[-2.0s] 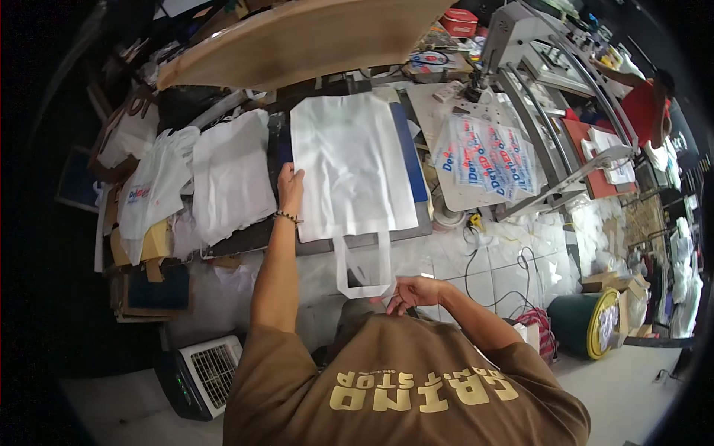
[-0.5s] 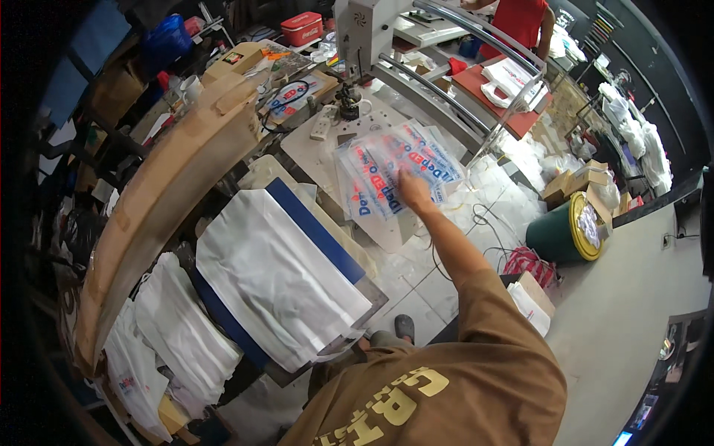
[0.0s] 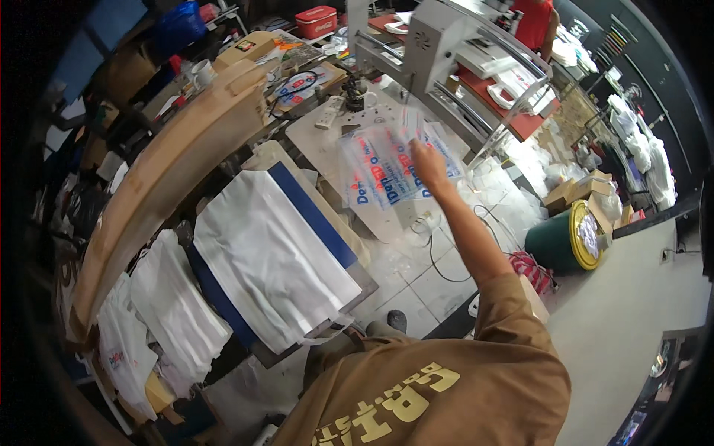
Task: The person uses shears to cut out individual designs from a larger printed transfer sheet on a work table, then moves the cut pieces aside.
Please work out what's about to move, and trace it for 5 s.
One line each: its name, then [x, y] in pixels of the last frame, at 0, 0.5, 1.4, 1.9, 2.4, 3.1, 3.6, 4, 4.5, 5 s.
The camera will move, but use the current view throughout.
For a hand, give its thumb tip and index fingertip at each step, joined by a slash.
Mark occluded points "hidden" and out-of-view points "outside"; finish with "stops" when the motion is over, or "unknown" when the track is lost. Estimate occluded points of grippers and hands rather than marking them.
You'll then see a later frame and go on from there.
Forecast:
black-handled shears: hidden hidden hidden [338, 92] [388, 183] [413, 248] [417, 226] [417, 222] [413, 219] [410, 208]
printed transfer sheet: [390, 165] [393, 173] [426, 159] [406, 153] [417, 143] [425, 143] [422, 144] [423, 143] [424, 142] [430, 140]
right hand: [414, 146]/[414, 142] [405, 201]/[410, 192] [428, 211]/[429, 204] [429, 214]/[428, 209] [422, 204]/[421, 199] [413, 197]/[410, 188] stops

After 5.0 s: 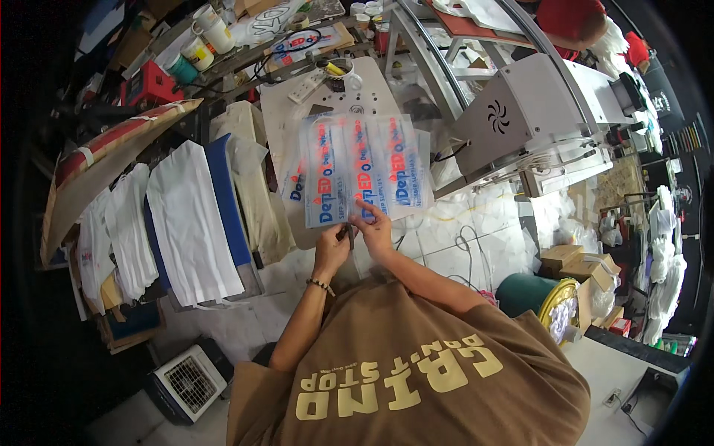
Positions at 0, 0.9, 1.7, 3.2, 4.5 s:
black-handled shears: [346, 221] [352, 193] [361, 178] [318, 154] [181, 259]
printed transfer sheet: [361, 167] [371, 162] [369, 163] [363, 149] [363, 165]
left hand: [353, 229]/[350, 225] [357, 196]/[353, 194] [366, 186]/[362, 181] [322, 162]/[313, 156] [184, 253]/[175, 245]
right hand: [351, 216]/[356, 199] [358, 220]/[364, 203] [368, 227]/[376, 209] [347, 160]/[361, 151] [340, 204]/[341, 178]

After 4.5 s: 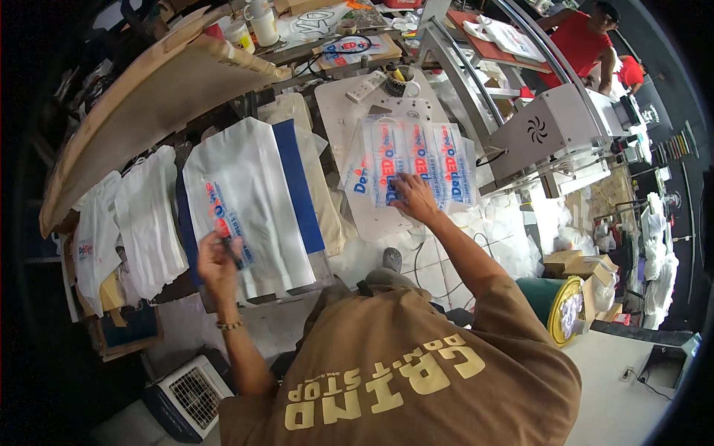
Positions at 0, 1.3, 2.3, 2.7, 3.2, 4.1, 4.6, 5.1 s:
black-handled shears: [231, 245] [362, 190] [366, 195] [383, 228] [385, 221] [386, 210] [389, 199] [394, 188]
printed transfer sheet: hidden [423, 163] [420, 165] [413, 163] [406, 161] [410, 165] [413, 166] [421, 169]
left hand: [237, 238]/[223, 229] [369, 202]/[354, 189] [376, 207]/[360, 196] [390, 243]/[379, 233] [393, 228]/[381, 220] [387, 214]/[389, 210] [397, 202]/[392, 200] [400, 187]/[395, 186]
right hand: [394, 201]/[396, 177] [471, 152]/[471, 151] [405, 195]/[416, 188] [397, 192]/[406, 182] [391, 194]/[401, 183] [392, 201]/[400, 188] [397, 203]/[405, 189] [399, 213]/[407, 196]

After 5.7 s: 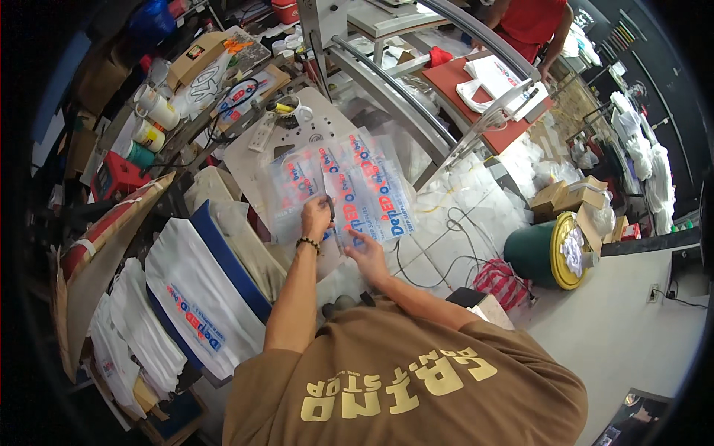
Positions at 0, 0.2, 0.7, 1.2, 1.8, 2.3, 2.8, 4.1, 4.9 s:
black-handled shears: [329, 198] [339, 198] [321, 178] [351, 254] [351, 251] [349, 244] [347, 237] [344, 213] [342, 204]
printed transfer sheet: [357, 187] [369, 195] [369, 187] [352, 191] [353, 194] [353, 199] [349, 199] [352, 200] [359, 207]
left hand: [335, 197]/[330, 197] [340, 200]/[336, 199] [325, 191]/[317, 178] [357, 268]/[349, 258] [357, 260]/[351, 249] [352, 250]/[351, 244] [352, 241]/[349, 237] [349, 211]/[344, 208] [349, 205]/[344, 202]
right hand: [347, 248]/[352, 227] [351, 240]/[359, 221] [373, 219]/[376, 206] [355, 219]/[360, 205] [355, 222]/[361, 207] [352, 228]/[358, 211] [350, 230]/[356, 211] [352, 240]/[355, 218] [355, 253]/[359, 232]

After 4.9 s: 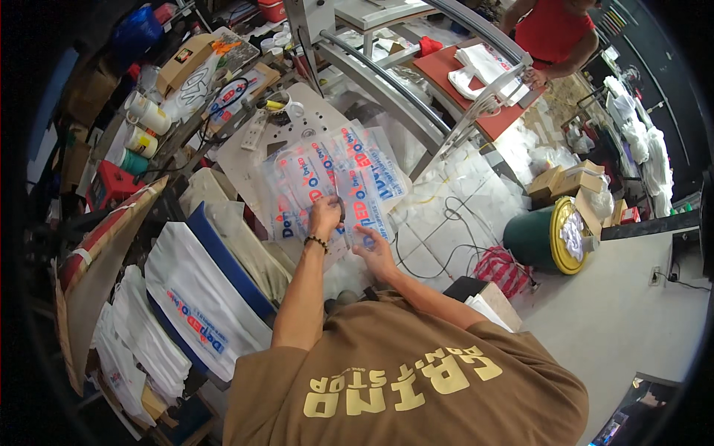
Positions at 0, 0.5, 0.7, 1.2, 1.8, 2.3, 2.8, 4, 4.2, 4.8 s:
black-handled shears: [338, 198] [322, 209] [281, 223] [283, 236] [284, 218] [268, 235] [190, 328] [256, 310] [258, 316] [216, 395]
cut transfer strip: hidden [348, 209] [307, 218] [305, 227] [306, 209] [290, 230] [200, 316] stops
cut transfer strip: hidden [382, 189] [349, 193] [325, 191] [333, 174] [345, 182] [356, 177] [348, 177] [340, 180] [197, 332]
left hand: [345, 199]/[340, 197] [330, 221]/[322, 208] [295, 225]/[285, 215] [292, 242]/[284, 234] [295, 221]/[287, 214] [272, 247]/[262, 236] [199, 340]/[186, 333] [268, 318]/[251, 312] [269, 318]/[253, 313] [225, 391]/[213, 393]
right hand: [353, 247]/[356, 225] [380, 219]/[387, 211] [356, 201]/[364, 193] [344, 203]/[339, 189] [330, 154]/[333, 149] [348, 159]/[349, 150] [348, 158]/[350, 146] [331, 153]/[326, 147] [327, 148]/[321, 145] [180, 293]/[166, 292]

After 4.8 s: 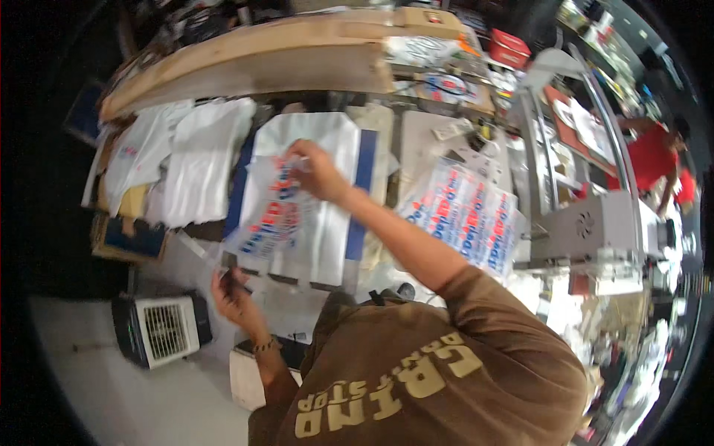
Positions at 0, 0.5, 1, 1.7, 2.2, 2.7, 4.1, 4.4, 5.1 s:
black-handled shears: [221, 271] [265, 282] [411, 241] [414, 238] [407, 240] [409, 251] [423, 227] [425, 230] [408, 265]
cut transfer strip: [273, 212] [290, 217] stops
printed transfer sheet: [463, 212] [463, 212] [471, 224] [473, 224] [473, 222] [475, 226] [485, 233] [479, 230] [464, 227]
left hand: [235, 276]/[219, 266] [277, 282]/[263, 268] [409, 257]/[402, 241] [409, 247]/[408, 230] [413, 251]/[405, 235] [410, 262]/[403, 248] [414, 233]/[418, 216] [420, 244]/[420, 228] [412, 275]/[408, 263]
right hand: [295, 171]/[290, 157] [356, 190]/[367, 170] [486, 251]/[509, 249] [499, 240]/[510, 235] [511, 242]/[511, 243] [503, 240]/[506, 242] [458, 268]/[484, 267] [440, 253]/[447, 247] [425, 246]/[433, 239]

